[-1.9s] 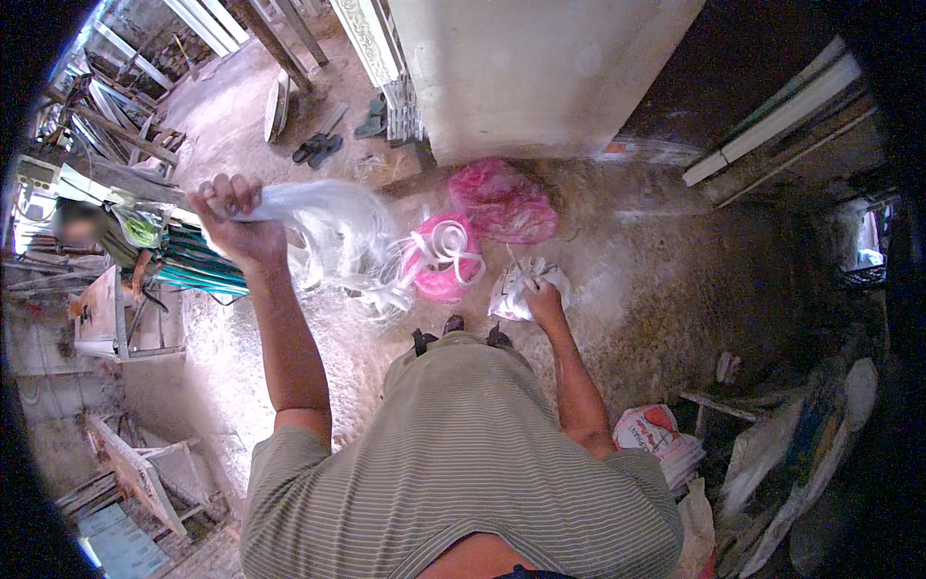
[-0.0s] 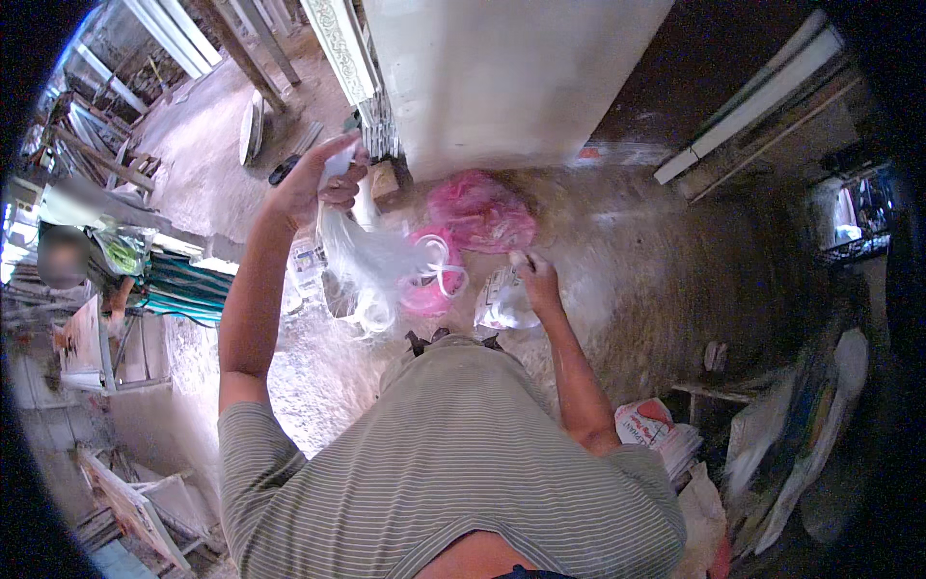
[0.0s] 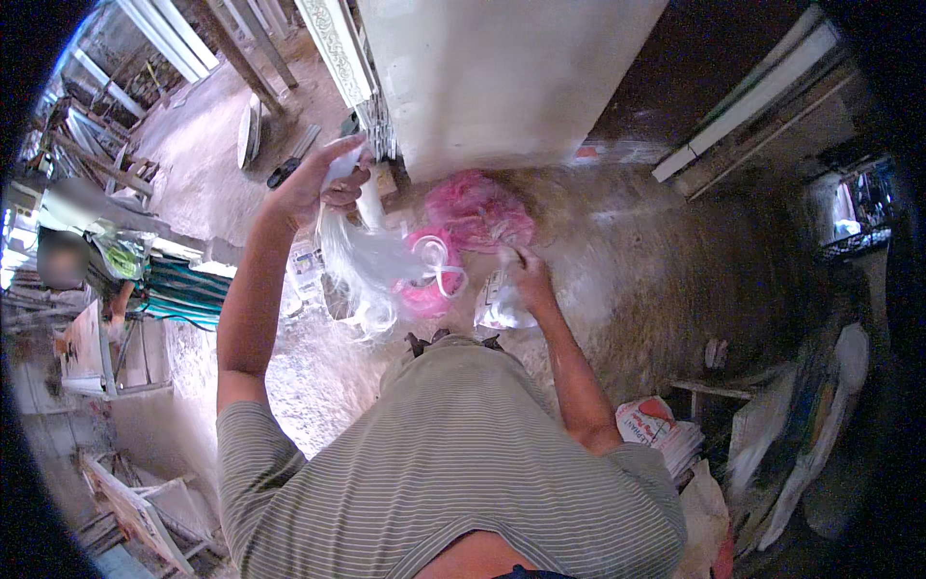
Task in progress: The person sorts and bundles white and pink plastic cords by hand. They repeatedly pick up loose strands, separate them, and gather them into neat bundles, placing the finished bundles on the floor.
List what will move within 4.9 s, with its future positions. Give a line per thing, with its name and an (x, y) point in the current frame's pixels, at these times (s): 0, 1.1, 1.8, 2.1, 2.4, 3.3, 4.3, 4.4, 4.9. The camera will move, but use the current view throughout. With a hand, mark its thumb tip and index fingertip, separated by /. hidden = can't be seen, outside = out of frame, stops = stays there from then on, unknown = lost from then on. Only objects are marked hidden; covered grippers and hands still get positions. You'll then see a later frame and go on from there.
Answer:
bundle of white fiber strands: (356, 249) (440, 225) (472, 221) (465, 223) (461, 213) (467, 196) (424, 212) (433, 209) (429, 196)
metal scraper knife: (509, 252) (412, 171) (455, 166) (446, 169) (450, 166) (523, 206) (604, 208) (576, 204) (455, 213)
left hand: (358, 139)/(364, 166) (451, 245)/(450, 226) (490, 235)/(487, 215) (480, 248)/(480, 237) (473, 229)/(475, 218) (468, 221)/(473, 202) (416, 217)/(415, 215) (415, 206)/(418, 210) (418, 211)/(408, 212)
right hand: (508, 260)/(509, 253) (458, 217)/(455, 176) (498, 212)/(500, 176) (489, 216)/(490, 177) (491, 210)/(496, 175) (510, 215)/(536, 183) (602, 218)/(610, 213) (569, 212)/(575, 204) (479, 225)/(489, 211)

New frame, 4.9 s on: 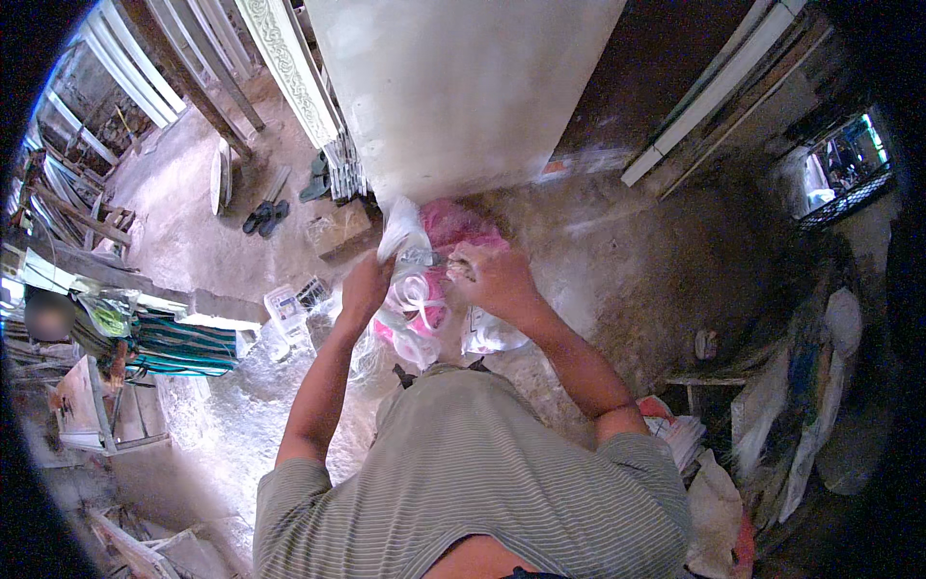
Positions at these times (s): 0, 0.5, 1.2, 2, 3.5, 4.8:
bundle of white fiber strands: (404, 243) (431, 270) (391, 268) (400, 234) (533, 313) (327, 301)
metal scraper knife: (431, 261) (467, 255) (478, 256) (459, 300) (726, 382) (405, 189)
left hand: (395, 260)/(385, 261) (424, 280)/(415, 274) (378, 269)/(374, 255) (407, 244)/(434, 248) (505, 285)/(503, 270) (207, 391)/(224, 398)
right hand: (456, 270)/(464, 254) (466, 266)/(474, 247) (499, 275)/(507, 260) (437, 324)/(465, 292) (715, 381)/(727, 380) (431, 230)/(431, 191)

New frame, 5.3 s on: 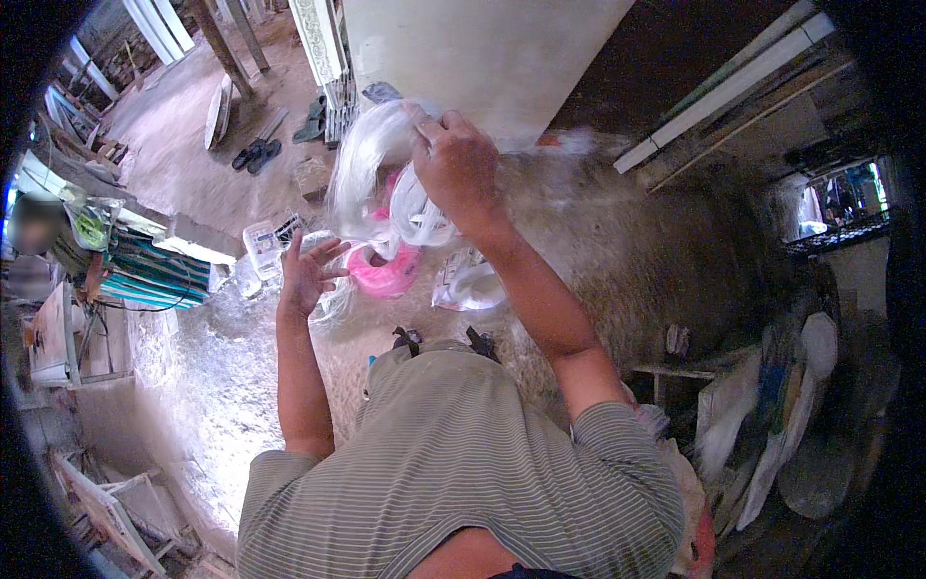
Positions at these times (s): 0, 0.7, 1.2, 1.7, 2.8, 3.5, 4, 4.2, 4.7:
bundle of white fiber strands: (376, 152) (417, 151) (395, 168) (413, 168) (399, 232) (444, 233) (422, 252) (408, 247) (374, 221)
metal scraper knife: (388, 97) (424, 108) (433, 144) (459, 140) (614, 262) (473, 226) (468, 242) (589, 254) (528, 226)
left hand: (306, 235)/(337, 239) (394, 168)/(394, 143) (417, 185)/(414, 173) (427, 195)/(426, 195) (400, 250)/(396, 238) (434, 254)/(419, 231) (414, 270)/(397, 251) (394, 266)/(378, 245) (359, 221)/(348, 215)
right hand: (415, 137)/(414, 109) (455, 150)/(466, 117) (428, 157)/(421, 133) (453, 155)/(462, 129) (603, 259)/(611, 258) (476, 237)/(484, 220) (473, 251)/(484, 231) (586, 262)/(596, 259) (535, 246)/(545, 240)

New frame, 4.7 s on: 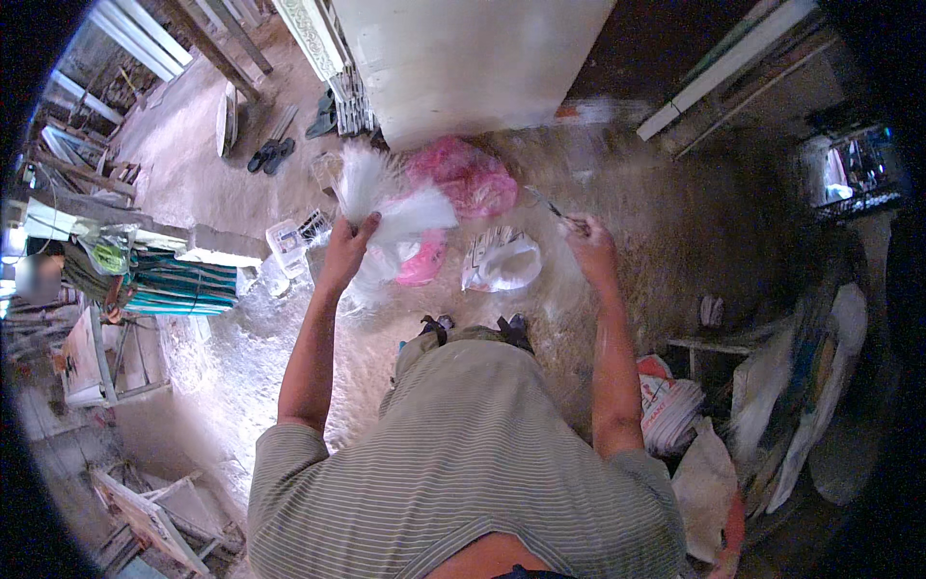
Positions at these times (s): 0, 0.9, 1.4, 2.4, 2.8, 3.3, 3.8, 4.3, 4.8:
bundle of white fiber strands: (391, 217) (275, 294) (253, 386) (191, 368) (147, 399) (150, 401) (165, 417) (187, 407) (166, 380)
metal scraper knife: (553, 208) (433, 239) (435, 205) (442, 121) (421, 137) (346, 331) (370, 309) (333, 300) (364, 359)
left hand: (374, 219)/(364, 214) (202, 247)/(205, 254) (144, 377)/(146, 361) (73, 420)/(77, 401) unknown
right hand: (562, 229)/(572, 221) (426, 254)/(436, 239) (342, 323)/(335, 304) (420, 142)/(434, 125) (420, 181)/(427, 168) (365, 334)/(367, 325) (387, 320)/(384, 297) (347, 315)/(350, 293) (394, 359)/(395, 343)

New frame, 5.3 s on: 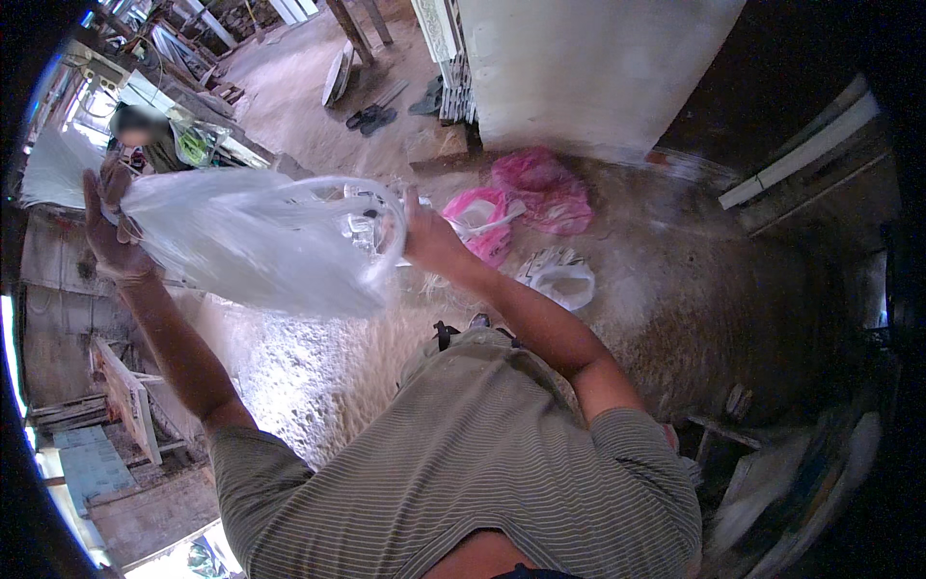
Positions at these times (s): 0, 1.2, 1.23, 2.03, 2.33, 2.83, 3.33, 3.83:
bundle of white fiber strands: (246, 239) (417, 167) (416, 165) (453, 203) (404, 201) (388, 165) (398, 159) (350, 150)
metal scraper knife: (379, 216) (444, 165) (446, 164) (486, 165) (754, 211) (685, 236) (480, 216) (548, 278)
left hand: (94, 181)/(115, 151) (455, 203)/(455, 170) (457, 200)/(460, 168) (446, 208)/(452, 202) (389, 174)/(392, 176) (375, 134)/(373, 136) (341, 93)/(345, 110) (254, 99)/(266, 108)
right hand: (387, 234)/(403, 197) (438, 170)/(433, 148) (439, 169)/(432, 149) (518, 189)/(513, 195) (747, 235)/(741, 241) (676, 257)/(670, 260) (489, 234)/(499, 224) (553, 288)/(561, 283)

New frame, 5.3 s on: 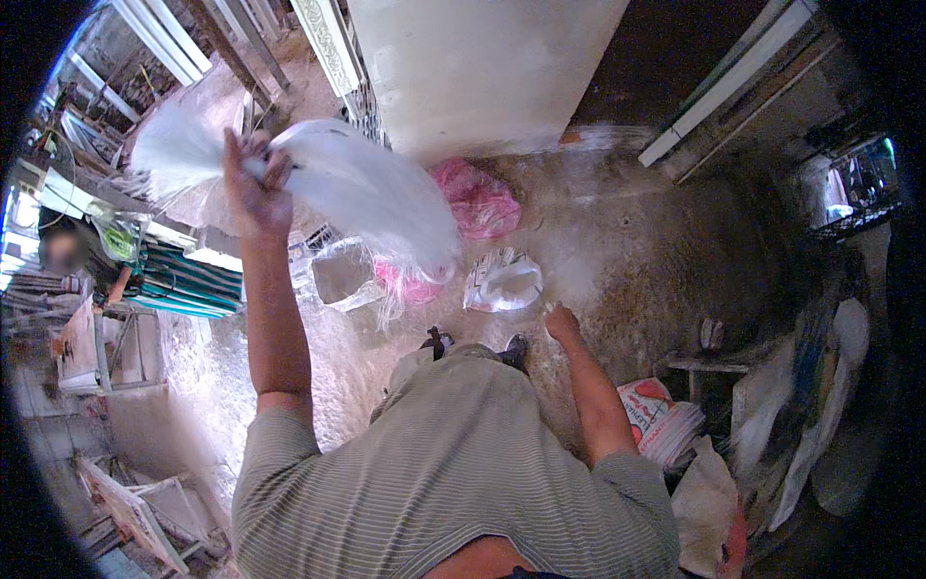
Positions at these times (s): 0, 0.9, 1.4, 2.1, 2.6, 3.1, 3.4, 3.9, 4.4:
bundle of white fiber strands: (354, 188) (371, 185) (350, 205) (497, 173) (640, 202) (741, 341) (810, 440) (793, 399) hidden
metal scraper knife: (550, 307) (516, 295) (497, 289) (538, 214) (645, 259) (757, 373) (817, 454) (797, 402) (767, 349)
left hand: (235, 132)/(252, 145) (271, 142)/(288, 143) (232, 175)/(252, 170) (512, 208)/(510, 216) (646, 240)/(637, 236) (719, 312)/(719, 292) (706, 315)/(698, 308) (658, 304)/(646, 297) (567, 345)/(555, 339)
right hand: (545, 315)/(554, 309) (415, 253)/(421, 240) (500, 306)/(505, 303) (489, 293)/(512, 232) (589, 286)/(627, 258) (728, 383)/(744, 378) (804, 439)/(810, 454) (785, 391)/(796, 395) (764, 345)/(779, 348)

